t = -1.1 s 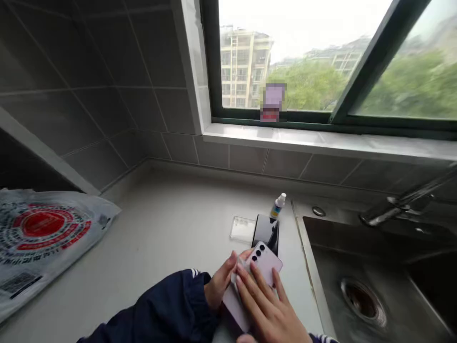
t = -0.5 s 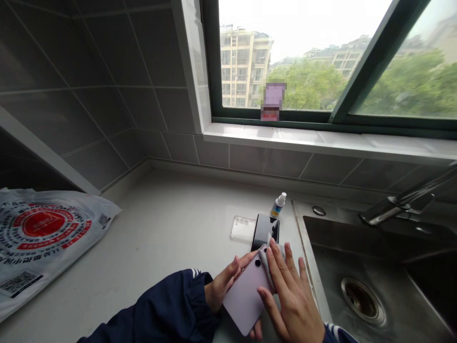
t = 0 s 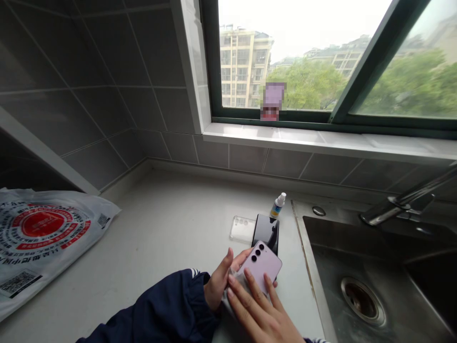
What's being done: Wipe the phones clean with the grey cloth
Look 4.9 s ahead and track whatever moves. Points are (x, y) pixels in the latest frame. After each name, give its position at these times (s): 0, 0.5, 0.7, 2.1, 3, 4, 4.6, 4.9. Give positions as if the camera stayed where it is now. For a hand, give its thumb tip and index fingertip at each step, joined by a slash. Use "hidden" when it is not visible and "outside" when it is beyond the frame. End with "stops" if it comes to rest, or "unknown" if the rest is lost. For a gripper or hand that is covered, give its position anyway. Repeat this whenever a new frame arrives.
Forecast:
lilac smartphone: (253, 276) (249, 270) (246, 271) (252, 279) (255, 284) (255, 292) (255, 297) (256, 289)
grey cleaning cloth: (234, 289) (232, 300) (245, 291) (247, 270) (244, 275) (248, 288) (267, 274) (257, 290)
left hand: (231, 246)/(261, 248) (224, 239)/(257, 242) (224, 237)/(254, 240) (234, 249)/(260, 247) (238, 253)/(262, 253) (242, 263)/(261, 254) (240, 263)/(261, 250) (231, 257)/(258, 250)
right hand: outside/(228, 294) (234, 342)/(231, 315) (249, 320)/(240, 304) (242, 313)/(242, 272) (240, 322)/(236, 279) (250, 317)/(244, 279) (269, 287)/(266, 259) (256, 314)/(252, 278)

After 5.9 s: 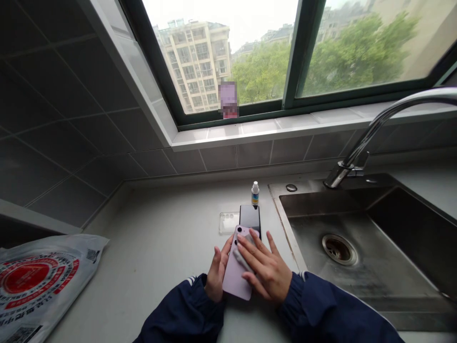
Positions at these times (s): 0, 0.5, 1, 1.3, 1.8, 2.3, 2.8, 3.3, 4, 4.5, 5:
grey cleaning cloth: (245, 250) (242, 252) (241, 256) (241, 253) (238, 261) (238, 259) (243, 254) (235, 268) (249, 245) stops
left hand: (217, 244)/(237, 232) (222, 247)/(243, 236) (222, 244)/(240, 233) (222, 246)/(242, 234) stops
right hand: (246, 270)/(238, 245) (244, 275)/(237, 247) (244, 276)/(236, 248) (241, 279)/(236, 247) (239, 288)/(233, 255) (241, 284)/(233, 253) (243, 279)/(236, 249) (238, 295)/(228, 261) (251, 262)/(243, 239) (252, 261)/(245, 236) (255, 254)/(250, 230)

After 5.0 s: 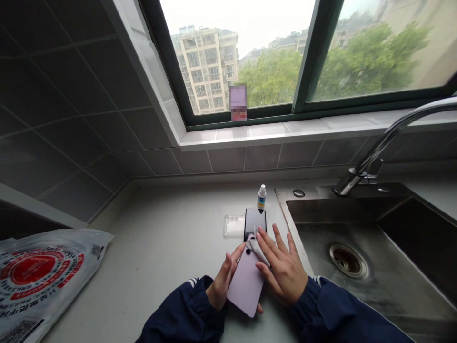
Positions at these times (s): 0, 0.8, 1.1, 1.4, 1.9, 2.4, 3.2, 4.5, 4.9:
lilac smartphone: (248, 277) (241, 265) (247, 283) (241, 266) (233, 256) (237, 256) (243, 273) (226, 226) (230, 227)
grey cleaning cloth: (259, 250) (248, 272) (261, 254) (246, 275) (243, 276) (239, 277) (260, 252) (267, 253) (267, 253)
left hand: (229, 252)/(252, 239) (214, 240)/(240, 233) (227, 258)/(255, 245) (215, 242)/(242, 234) (209, 237)/(233, 230) (208, 243)/(233, 231) (222, 253)/(246, 237) (229, 223)/(218, 208) (235, 229)/(222, 209)
right hand: (262, 259)/(258, 234) (257, 276)/(246, 255) (264, 262)/(259, 236) (252, 286)/(240, 262) (253, 283)/(241, 260) (238, 323)/(227, 287) (268, 256)/(260, 236) (273, 248)/(262, 243) (274, 247)/(264, 247)

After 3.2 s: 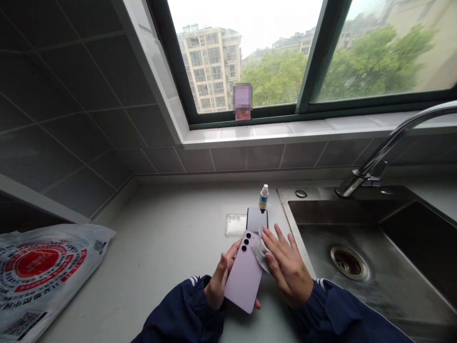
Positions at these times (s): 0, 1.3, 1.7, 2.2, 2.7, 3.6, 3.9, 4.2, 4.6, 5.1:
lilac smartphone: (245, 272) (228, 226) (232, 226) stops
white smartphone with black screen: (257, 224) (257, 224) (257, 224) (257, 224) (259, 236) (263, 241) (261, 239) (245, 256) (247, 237) (255, 253)
grey cleaning cloth: (262, 252) (269, 253) (269, 252) (280, 253) (279, 247) (283, 251) (282, 256) (276, 265) (282, 271) (280, 243)
left hand: (225, 251)/(248, 237) (231, 222)/(220, 207) (237, 228)/(224, 208) (232, 226)/(224, 210) (257, 251)/(257, 228) (268, 268)/(266, 237) (250, 254)/(239, 224) (237, 243)/(265, 239) (232, 239)/(265, 235) (240, 239)/(285, 264)
right hand: (271, 256)/(262, 235) (276, 248)/(265, 243) (277, 247)/(266, 246) (275, 243)/(276, 241) (270, 246)/(270, 232) (270, 243)/(278, 224) (272, 243)/(275, 225) (266, 259)/(261, 236) (271, 245)/(266, 237) (282, 233)/(280, 222)

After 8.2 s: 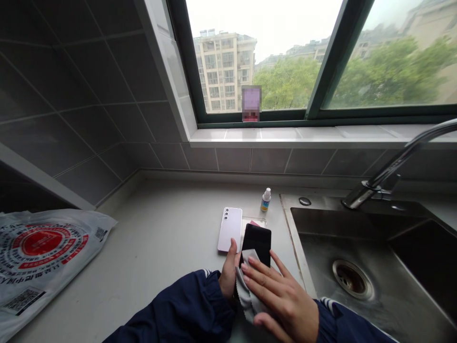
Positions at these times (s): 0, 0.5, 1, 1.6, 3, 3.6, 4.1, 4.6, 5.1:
white smartphone with black screen: (254, 264) (258, 283) (256, 268) (254, 274) (252, 257) (260, 268) (259, 291) (252, 265) (251, 257)
grey cleaning cloth: (251, 288) (268, 260) (252, 287) (267, 272) (245, 288) (249, 285) (265, 268) (259, 267) (258, 286)
left hand: (234, 238)/(263, 248) (247, 249)/(291, 295) (240, 239)/(266, 248) (244, 241)/(272, 243) (233, 235)/(272, 261) (240, 248)/(270, 259) (261, 269)/(276, 257) (241, 241)/(271, 247) (238, 237)/(271, 250)
right hand: (256, 316)/(244, 278) (274, 267)/(270, 238) (255, 314)/(246, 270) (274, 270)/(266, 246) (252, 327)/(240, 296) (250, 311)/(245, 268) (268, 273)/(267, 242) (271, 283)/(259, 260) (275, 309)/(257, 288)

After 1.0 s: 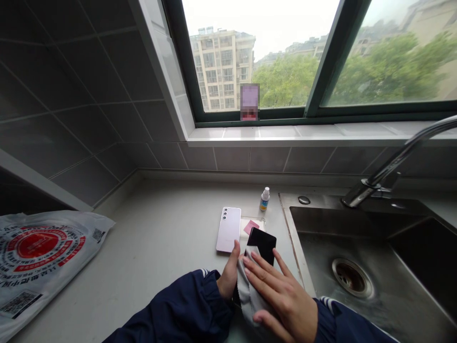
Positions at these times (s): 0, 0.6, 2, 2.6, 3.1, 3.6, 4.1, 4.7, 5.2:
white smartphone with black screen: (255, 269) (252, 274) (250, 258) (258, 268) (257, 292) (251, 266) (250, 257) (256, 280) (259, 272)
grey cleaning cloth: (251, 288) (266, 273) (243, 289) (247, 286) (263, 268) (258, 268) (257, 287) (273, 263) (282, 255)
left hand: (238, 240)/(265, 248) (242, 242)/(271, 243) (232, 236)/(271, 261) (238, 248)/(269, 260) (260, 270)/(275, 257) (239, 241)/(270, 247) (237, 238)/(270, 251) (250, 257)/(286, 298) (242, 244)/(279, 261)
right hand: (254, 316)/(244, 271) (273, 270)/(264, 247) (250, 329)/(238, 297) (248, 312)/(243, 269) (267, 273)/(266, 242) (270, 284)/(258, 261) (273, 311)/(256, 289) (281, 262)/(279, 236) (290, 247)/(287, 237)

